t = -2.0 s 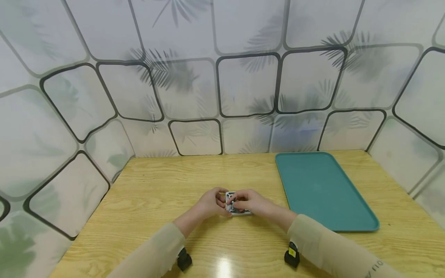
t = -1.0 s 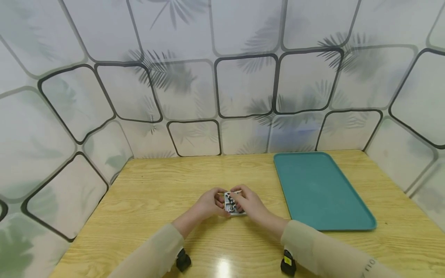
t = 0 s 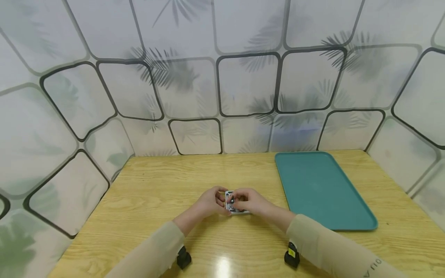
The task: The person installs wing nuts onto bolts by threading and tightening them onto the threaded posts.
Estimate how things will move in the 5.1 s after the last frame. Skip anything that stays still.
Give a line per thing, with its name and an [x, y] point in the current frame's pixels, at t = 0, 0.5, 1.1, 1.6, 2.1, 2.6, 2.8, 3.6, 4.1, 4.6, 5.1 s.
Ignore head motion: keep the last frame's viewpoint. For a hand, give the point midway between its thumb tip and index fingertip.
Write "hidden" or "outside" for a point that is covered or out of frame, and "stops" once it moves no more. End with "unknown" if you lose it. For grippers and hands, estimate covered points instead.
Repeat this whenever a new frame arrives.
right hand: [230, 203] [232, 204] [229, 197] [231, 199] [230, 202] [232, 203] [231, 199] [230, 200] [230, 202] [232, 201] [232, 194]

